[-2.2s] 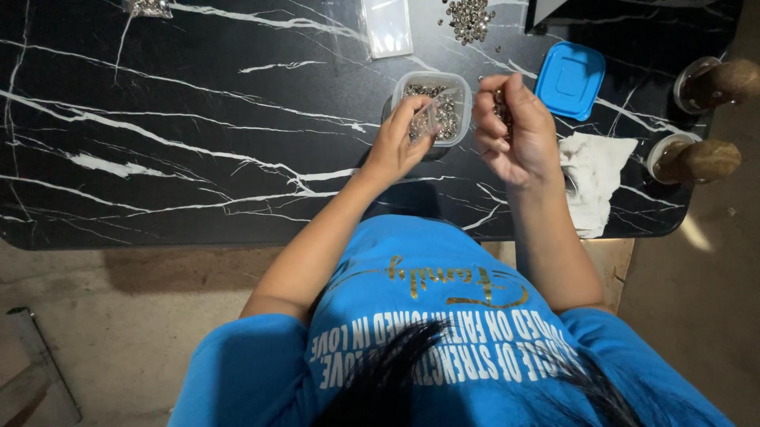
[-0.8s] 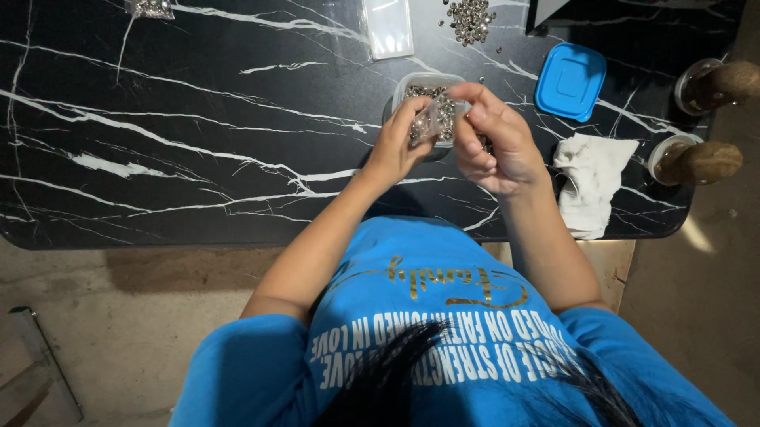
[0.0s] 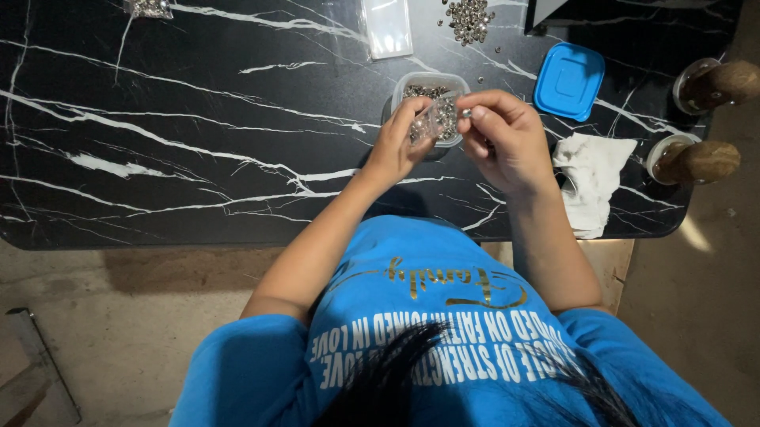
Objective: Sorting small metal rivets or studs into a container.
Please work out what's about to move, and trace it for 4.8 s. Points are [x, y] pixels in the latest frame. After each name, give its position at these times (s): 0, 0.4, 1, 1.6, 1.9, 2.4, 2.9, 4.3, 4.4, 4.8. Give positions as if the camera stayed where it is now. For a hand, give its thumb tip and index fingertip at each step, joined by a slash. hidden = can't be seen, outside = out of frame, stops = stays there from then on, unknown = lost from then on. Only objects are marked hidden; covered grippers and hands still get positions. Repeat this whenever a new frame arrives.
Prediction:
handful of small metal rivets: [486, 138] hidden hidden [488, 121] [492, 122] [482, 137] hidden hidden hidden [513, 134]
right hand: [479, 111]/[465, 103] [475, 107]/[460, 96] [490, 97]/[480, 89] [505, 84]/[468, 90] [493, 98]/[470, 81] [478, 111]/[455, 99] [461, 116]/[443, 108] [482, 106]/[466, 99] [477, 108]/[463, 94] [503, 101]/[491, 83]

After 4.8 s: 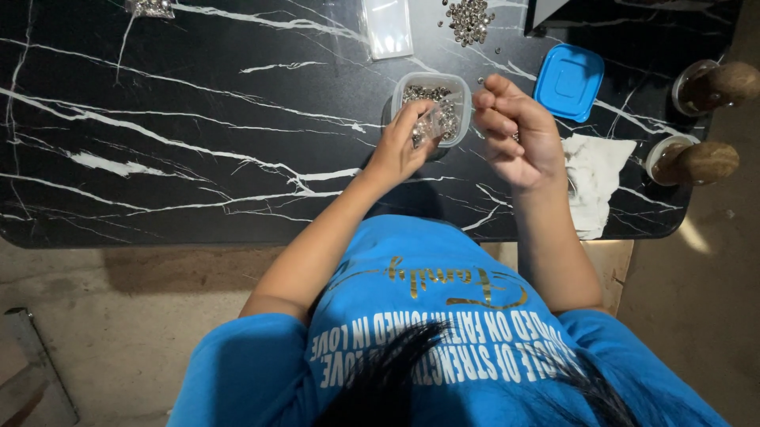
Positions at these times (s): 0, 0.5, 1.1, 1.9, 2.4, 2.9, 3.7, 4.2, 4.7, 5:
handful of small metal rivets: [513, 134] [502, 116] [496, 133] [500, 116] [500, 121] hidden hidden hidden hidden hidden
right hand: [504, 101]/[492, 83] [522, 84]/[496, 104] [492, 105]/[470, 101] [522, 79]/[485, 85] [507, 88]/[488, 84] [461, 116]/[451, 82] [484, 107]/[490, 102] [457, 122]/[464, 113] [484, 106]/[480, 82] [477, 111]/[471, 81]

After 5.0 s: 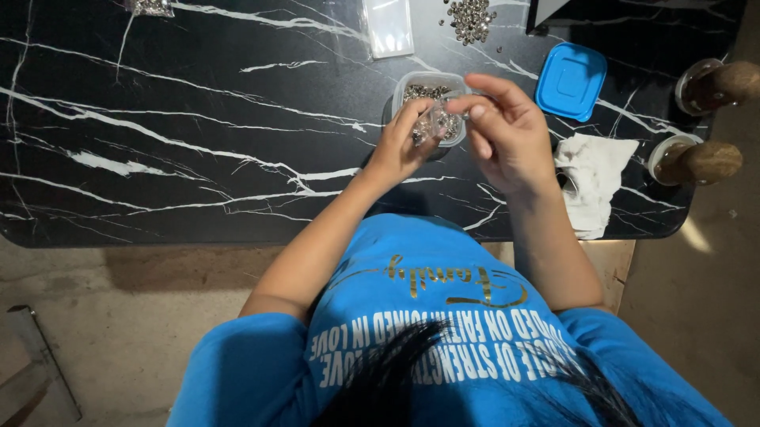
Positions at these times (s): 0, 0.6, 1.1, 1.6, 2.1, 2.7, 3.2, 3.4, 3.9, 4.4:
handful of small metal rivets: hidden [504, 116] [497, 119] [493, 131] [488, 115] [487, 125] [487, 134] [488, 144] [480, 127] [491, 120]
right hand: [477, 110]/[472, 81] [509, 94]/[493, 70] [514, 87]/[485, 89] [490, 107]/[469, 93] [474, 109]/[471, 102] [465, 111]/[452, 106] [487, 105]/[473, 88] [479, 111]/[477, 104] [485, 98]/[464, 93] [492, 101]/[475, 87]

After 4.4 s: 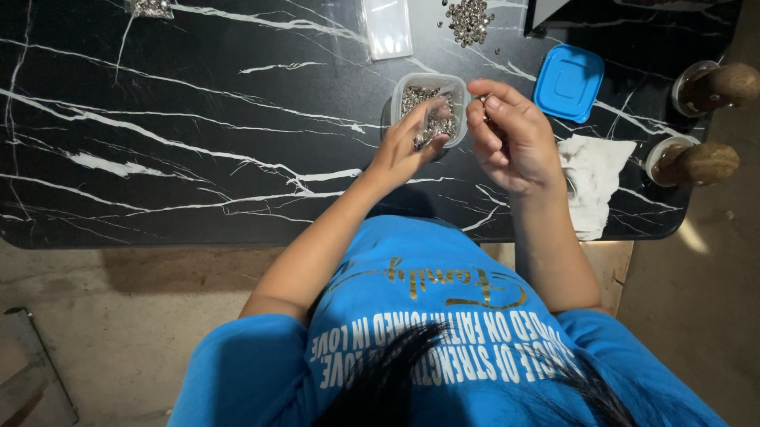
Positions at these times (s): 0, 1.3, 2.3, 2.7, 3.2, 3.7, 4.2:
handful of small metal rivets: [493, 121] [487, 107] [483, 124] [477, 108] [487, 112] [490, 127] hidden
right hand: [493, 102]/[477, 87] [505, 87]/[485, 102] [488, 95]/[461, 90] [486, 89]/[470, 90] [507, 86]/[484, 103] [495, 109]/[464, 102] [474, 119]/[462, 110]

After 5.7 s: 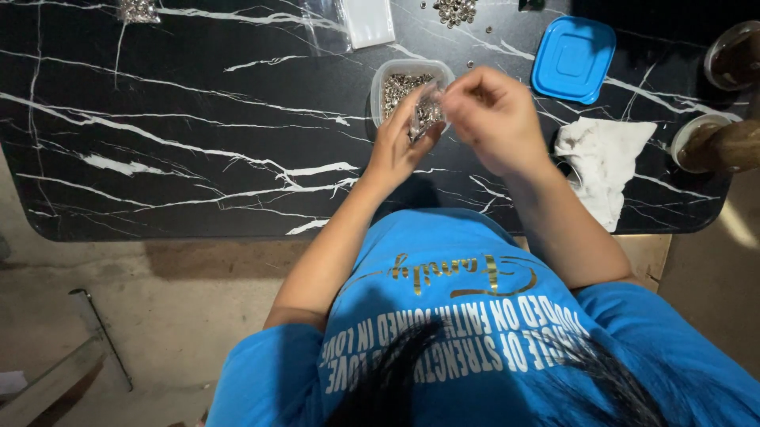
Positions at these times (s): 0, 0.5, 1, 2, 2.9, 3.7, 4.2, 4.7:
left hand: [441, 133]/[429, 84] [428, 131]/[420, 85] [435, 129]/[421, 85] [422, 130]/[418, 82] [432, 129]/[422, 81] stops
right hand: [453, 100]/[449, 99] [482, 74]/[461, 48] [483, 71]/[471, 82] [477, 66]/[451, 37] [467, 66]/[462, 82] [436, 95]/[422, 83] [470, 70]/[452, 68] [486, 71]/[467, 92]

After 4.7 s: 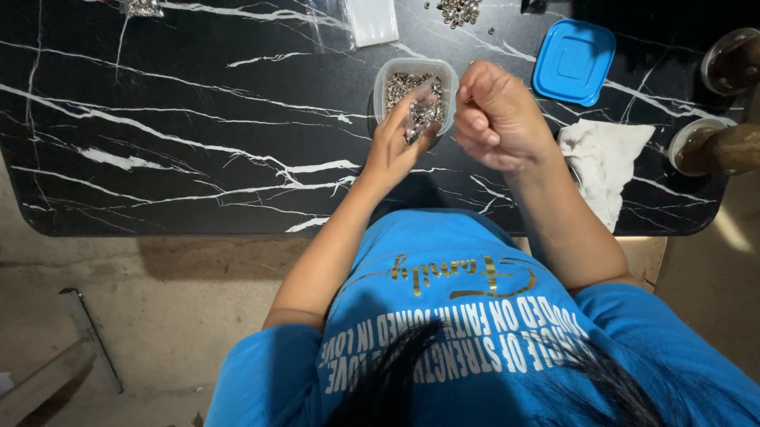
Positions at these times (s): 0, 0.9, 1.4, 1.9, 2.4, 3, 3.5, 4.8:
right hand: [490, 73]/[470, 94] [468, 93]/[458, 66] [468, 74]/[455, 77] [430, 98]/[436, 97] [432, 93]/[426, 90] [454, 95]/[438, 89] outside/[473, 4] [480, 67]/[468, 86]

